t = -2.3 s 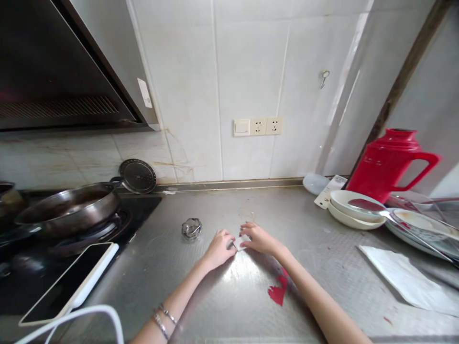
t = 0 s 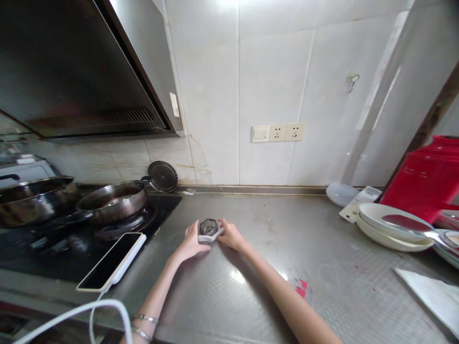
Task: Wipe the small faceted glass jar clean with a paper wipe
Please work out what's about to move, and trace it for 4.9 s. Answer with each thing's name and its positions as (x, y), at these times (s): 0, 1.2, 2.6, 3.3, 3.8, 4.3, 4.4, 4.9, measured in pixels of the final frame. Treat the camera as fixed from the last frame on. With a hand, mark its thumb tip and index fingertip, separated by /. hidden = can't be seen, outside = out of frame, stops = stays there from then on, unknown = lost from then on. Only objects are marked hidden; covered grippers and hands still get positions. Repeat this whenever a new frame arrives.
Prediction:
small faceted glass jar: (209, 228) (214, 224) (260, 237) stops
white paper wipe: (209, 238) (214, 233) (256, 247) (256, 251) (257, 227) (262, 233) (261, 230) (258, 235)
right hand: (220, 239)/(216, 222) (217, 239)/(215, 218) (260, 254)/(256, 231) (273, 252)/(270, 251) (266, 235)/(268, 238) (264, 235)/(263, 223) (265, 232)/(263, 230) (264, 241)/(257, 240)

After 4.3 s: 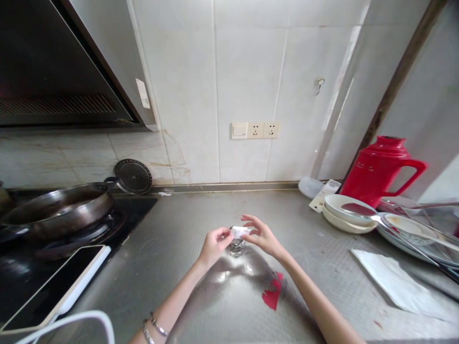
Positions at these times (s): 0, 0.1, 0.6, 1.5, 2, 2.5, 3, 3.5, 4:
small faceted glass jar: (235, 247) (235, 247) (235, 240) (234, 239) (234, 238) (235, 237) (232, 235) (234, 238) (235, 231)
white paper wipe: (240, 232) (239, 230) (237, 235) (237, 237) (234, 237) (235, 237) (232, 234) stops
left hand: (235, 234)/(234, 236) (232, 233)/(232, 232) (242, 258)/(231, 220) (241, 253)/(232, 222) (240, 254)/(233, 220) (241, 252)/(230, 220) (237, 251)/(230, 226) (234, 250)/(235, 225) (226, 215)/(238, 222)
right hand: (242, 235)/(241, 222) (243, 231)/(241, 229) (243, 240)/(235, 240) (249, 241)/(242, 243) (238, 250)/(240, 251) (235, 250)/(238, 253) (237, 250)/(233, 247) (254, 244)/(236, 241) (251, 247)/(231, 238)

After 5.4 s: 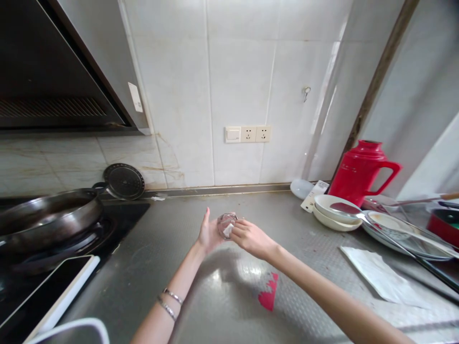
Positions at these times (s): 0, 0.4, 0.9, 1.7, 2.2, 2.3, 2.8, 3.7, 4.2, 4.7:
small faceted glass jar: (227, 226) (226, 235) (223, 227) (217, 237) (223, 229) (223, 229) (230, 227) (230, 229) (232, 227) (225, 237)
white paper wipe: (228, 230) (230, 236) (220, 230) (216, 240) (222, 230) (223, 230) (228, 228) (230, 230) (231, 228) (225, 240)
left hand: (210, 208)/(233, 215) (225, 216)/(235, 230) (216, 218)/(226, 218) (212, 215)/(221, 225) (219, 217)/(227, 223) (219, 217)/(227, 223) (221, 220)/(231, 222) stops
right hand: (230, 237)/(232, 241) (233, 243)/(237, 246) (225, 248)/(217, 243) (221, 248)/(218, 250) (231, 243)/(221, 241) (230, 244)/(221, 242) (227, 238)/(224, 238) (239, 239)/(231, 244) (232, 237)/(227, 240) (235, 247)/(231, 253)

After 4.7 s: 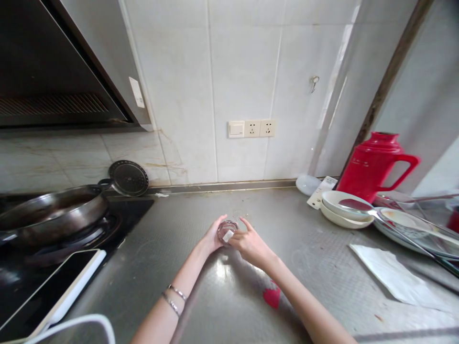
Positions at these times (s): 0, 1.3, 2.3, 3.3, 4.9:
white paper wipe: (228, 236) (227, 234) (230, 227) (232, 232) (235, 229)
right hand: (238, 243)/(233, 249) (237, 240)/(229, 245) (219, 256)/(218, 225) (216, 254)/(219, 222) (218, 250)/(223, 220)

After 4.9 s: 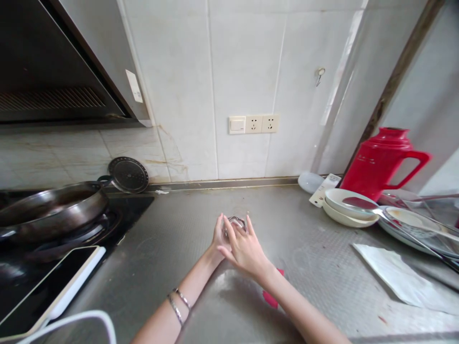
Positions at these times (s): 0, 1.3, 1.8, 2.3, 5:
white paper wipe: (235, 227) (231, 217) (220, 228) (234, 232) (232, 221)
right hand: (218, 248)/(222, 218) (237, 227)/(227, 219) (228, 236)/(214, 230) (243, 242)/(231, 237) (237, 233)/(227, 226)

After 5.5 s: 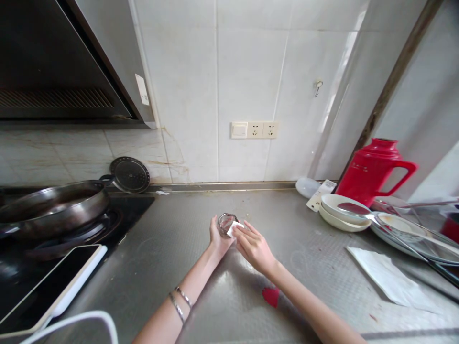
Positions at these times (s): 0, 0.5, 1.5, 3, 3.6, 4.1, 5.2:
small faceted glass jar: (232, 230) (227, 226) (226, 218) (230, 219) (230, 228) stops
white paper wipe: (235, 229) (226, 221) (238, 227) (245, 216) (235, 217) (236, 218) (234, 224)
right hand: (238, 240)/(228, 234) (235, 225)/(227, 218) (240, 226)/(239, 228) (251, 215)/(248, 220) (242, 225)/(237, 219) (239, 235)/(231, 222) (241, 235)/(231, 225)

